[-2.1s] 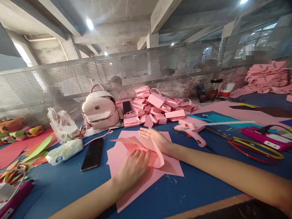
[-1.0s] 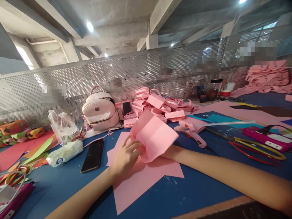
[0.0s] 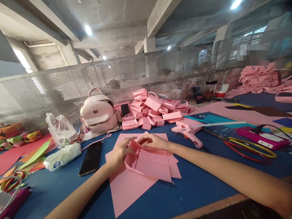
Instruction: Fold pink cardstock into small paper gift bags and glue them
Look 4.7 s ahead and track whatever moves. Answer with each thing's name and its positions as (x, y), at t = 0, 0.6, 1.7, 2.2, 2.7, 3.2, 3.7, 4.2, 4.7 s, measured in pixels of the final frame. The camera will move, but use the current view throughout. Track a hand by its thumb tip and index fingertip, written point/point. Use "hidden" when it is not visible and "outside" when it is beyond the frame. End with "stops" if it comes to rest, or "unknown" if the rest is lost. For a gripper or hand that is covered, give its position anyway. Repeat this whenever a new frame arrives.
creased pink cardstock sheet: (147, 161) (146, 163) (149, 176) (146, 175) (141, 174) (137, 167) (141, 166) (142, 165) (144, 169)
left hand: (132, 153)/(136, 158) (131, 151)/(137, 154) (136, 153)/(138, 148) (122, 153)/(128, 152) (128, 146)/(131, 149) (129, 149)/(134, 155) (130, 152)/(139, 142) (133, 156)/(143, 153) (136, 158)/(148, 156)
right hand: (141, 145)/(137, 144) (140, 144)/(135, 141) (149, 143)/(147, 145) (150, 147)/(146, 148) (143, 147)/(145, 148) (144, 142)/(146, 144) stops

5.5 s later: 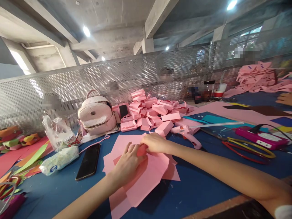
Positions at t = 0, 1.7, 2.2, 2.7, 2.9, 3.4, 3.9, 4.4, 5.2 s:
creased pink cardstock sheet: (145, 173) (125, 128) (129, 125) (131, 126) (129, 128) (126, 127) (130, 129) stops
left hand: (140, 161)/(149, 159) (129, 138)/(129, 130) (123, 135)/(118, 135) (125, 135)/(124, 128) (128, 137)/(130, 139) (128, 138)/(131, 140) (130, 139)/(133, 137) (133, 141)/(136, 144) (130, 140)/(135, 143)
right hand: (148, 150)/(145, 149) (138, 136)/(133, 133) (136, 135)/(136, 133) unknown

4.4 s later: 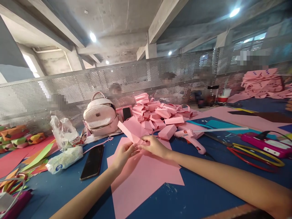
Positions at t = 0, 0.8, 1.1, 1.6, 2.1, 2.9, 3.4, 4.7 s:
creased pink cardstock sheet: (134, 132) (134, 131) (135, 132) (130, 140) (131, 141) (132, 133) (132, 132) (134, 131)
left hand: (137, 143)/(139, 147) (134, 142)/(138, 146) (135, 142)/(138, 144) (125, 137)/(118, 127) (127, 141)/(127, 143) (134, 141)/(139, 142) (135, 142)/(141, 145) (136, 145)/(134, 151)
right hand: (138, 145)/(141, 147) (138, 149)/(142, 151) (138, 147)/(140, 149) (140, 149)/(148, 151) (139, 151)/(146, 151) (137, 143)/(140, 143) (138, 143)/(144, 147) (136, 153)/(136, 150)

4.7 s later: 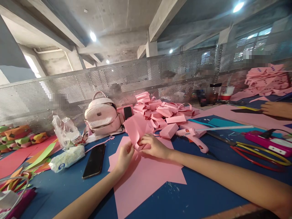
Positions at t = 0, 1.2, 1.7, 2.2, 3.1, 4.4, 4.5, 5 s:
creased pink cardstock sheet: (136, 130) (138, 132) (138, 132) (139, 133) (142, 129) (145, 128) (144, 127) (138, 132)
left hand: (137, 144)/(136, 151) (138, 147)/(142, 152) (139, 149)/(143, 152) (143, 146)/(144, 157) (140, 144)/(143, 148) (140, 143)/(136, 135) (137, 141)/(137, 136) (132, 137)/(128, 131)
right hand: (138, 152)/(138, 149) (140, 144)/(140, 144) (138, 143)/(139, 144) (141, 146)/(140, 148) (138, 142)/(142, 142) (142, 133)/(144, 135) (142, 133)/(144, 135) (141, 137)/(144, 138)

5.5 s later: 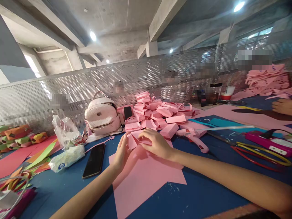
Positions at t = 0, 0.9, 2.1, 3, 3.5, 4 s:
creased pink cardstock sheet: (135, 139) (139, 143) (146, 159) (147, 185) (143, 182) (134, 172)
right hand: (141, 142)/(140, 140) (140, 144)/(137, 137) (141, 139)/(142, 141) (151, 170)/(162, 173) (156, 168)/(151, 170) (155, 169)/(149, 165)

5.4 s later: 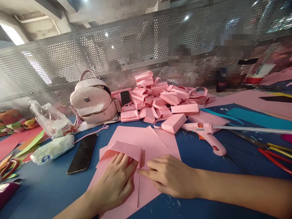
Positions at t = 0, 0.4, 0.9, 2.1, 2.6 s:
creased pink cardstock sheet: (121, 173) (121, 172) (121, 173) (120, 160) (121, 160)
left hand: (129, 176)/(137, 173) (129, 174)/(135, 173) (130, 172)/(136, 170) (128, 150)/(133, 156) (131, 156)/(134, 160)
right hand: (152, 181)/(139, 172) (149, 184)/(137, 170) (148, 188)/(137, 170) (152, 174)/(141, 169) (153, 174)/(140, 168)

